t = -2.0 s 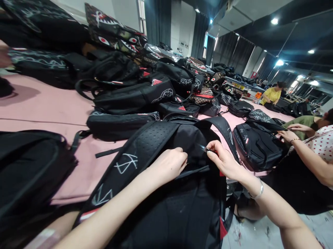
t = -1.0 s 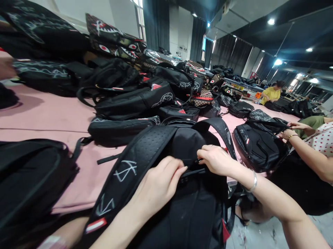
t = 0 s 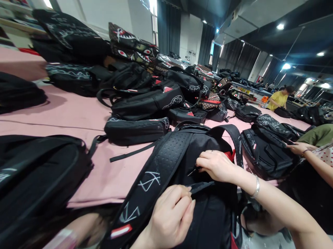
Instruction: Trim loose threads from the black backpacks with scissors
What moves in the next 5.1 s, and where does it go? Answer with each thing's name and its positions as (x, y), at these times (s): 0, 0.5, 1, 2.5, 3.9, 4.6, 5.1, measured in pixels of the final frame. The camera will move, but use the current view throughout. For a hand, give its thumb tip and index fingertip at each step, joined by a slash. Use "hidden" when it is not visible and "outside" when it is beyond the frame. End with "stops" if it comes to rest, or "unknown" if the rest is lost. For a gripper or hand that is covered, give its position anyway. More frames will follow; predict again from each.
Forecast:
black backpack with white "Success" print: (185, 194) (183, 191) (183, 193) (203, 145) (200, 148) (211, 145) (211, 144)
small red-handled thread scissors: (195, 170) (198, 163) hidden hidden (207, 172) (212, 202) (213, 204)
right hand: (199, 168)/(199, 168) (199, 165)/(200, 163) (202, 166)/(202, 168) (241, 187)/(237, 178) (209, 169)/(204, 170) (214, 191)/(211, 198) (216, 195)/(210, 198)

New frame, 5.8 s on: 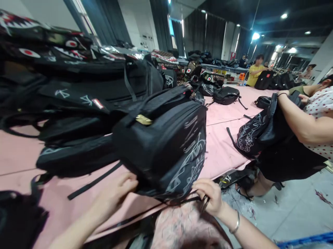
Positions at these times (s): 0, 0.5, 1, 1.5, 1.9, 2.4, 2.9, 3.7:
black backpack with white "Success" print: (164, 145) (148, 150) (161, 155) (189, 142) (159, 144) (166, 137) (181, 136) (171, 136)
small red-handled thread scissors: (204, 203) (196, 204) (188, 205) (180, 206) (171, 200) (182, 194) (186, 195) (181, 205)
left hand: (135, 180)/(135, 184) (147, 184)/(130, 176) (130, 185)/(138, 170) (164, 173)/(160, 166) (161, 185)/(148, 174) (172, 165)/(161, 167) (166, 199)/(169, 189) (166, 201)/(167, 202)
right hand: (199, 191)/(192, 188) (197, 148)/(195, 140) (170, 210)/(151, 191) (189, 198)/(177, 189) (178, 194)/(166, 190) (183, 188)/(176, 193) (187, 190)/(183, 194) (184, 194)/(178, 196)

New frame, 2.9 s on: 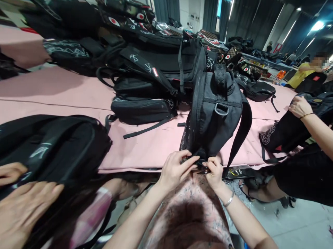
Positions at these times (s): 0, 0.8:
black backpack with white "Success" print: (214, 116) (205, 113)
small red-handled thread scissors: (205, 168) (201, 174)
left hand: (192, 164)/(197, 156) (190, 165)/(190, 167)

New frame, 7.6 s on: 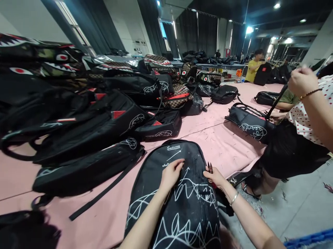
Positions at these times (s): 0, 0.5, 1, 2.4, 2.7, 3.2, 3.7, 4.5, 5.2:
small red-handled thread scissors: (210, 171) (213, 168) (215, 161) hidden (242, 229) (239, 223) (243, 212) (237, 206) (236, 206)
left hand: (182, 163)/(184, 160) (194, 156)/(194, 159) (194, 156)/(193, 160) (227, 209)/(229, 207) (229, 209)/(229, 214) (226, 207)/(229, 212) (220, 192)/(221, 189) (216, 223)/(218, 225) (215, 224)/(217, 228)
right hand: (203, 173)/(208, 175) (207, 170)/(209, 164) (201, 162)/(200, 159) unknown

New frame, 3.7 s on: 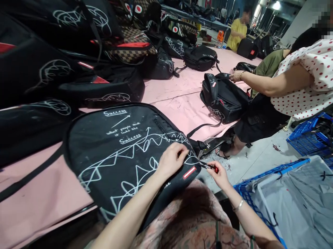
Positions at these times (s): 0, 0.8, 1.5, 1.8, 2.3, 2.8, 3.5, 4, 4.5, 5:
black backpack with white "Success" print: (133, 159) (134, 164) (132, 167) (133, 168) (130, 167) (130, 168) (131, 171) (131, 170) (132, 170) (133, 167)
small red-handled thread scissors: (210, 167) (204, 164) (203, 164) (203, 164) (196, 169) (203, 169) (197, 191) (197, 190) (211, 165) (208, 159)
left hand: (188, 153)/(189, 151) (182, 178)/(184, 179) (181, 178)/(184, 181) (181, 179)/(184, 182) (180, 180)/(182, 182) (179, 180)/(182, 182) (179, 179)/(181, 182) (179, 180)/(182, 182) (192, 209)/(201, 203) (187, 198)/(192, 200)
right hand: (208, 170)/(207, 166) (203, 165)/(201, 165) (205, 165)/(203, 164) (202, 166)/(200, 166) (195, 171)/(193, 170) (194, 176)/(190, 175) (195, 194)/(196, 190) (190, 190)/(190, 190) (206, 165)/(205, 164) (202, 164)/(202, 162)

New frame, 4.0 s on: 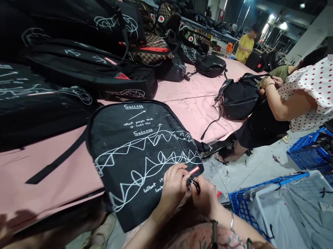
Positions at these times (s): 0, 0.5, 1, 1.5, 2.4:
small red-handled thread scissors: (200, 187) (214, 165) (212, 159) (209, 159) (201, 163)
left hand: (186, 174)/(188, 177) (196, 202)/(204, 197) (193, 190)/(196, 194) (187, 190)/(189, 195) (183, 189)/(187, 193)
right hand: (194, 186)/(193, 185) (210, 164)/(209, 164) (207, 162)/(206, 161) (204, 164)/(203, 162) (194, 170)/(195, 168)

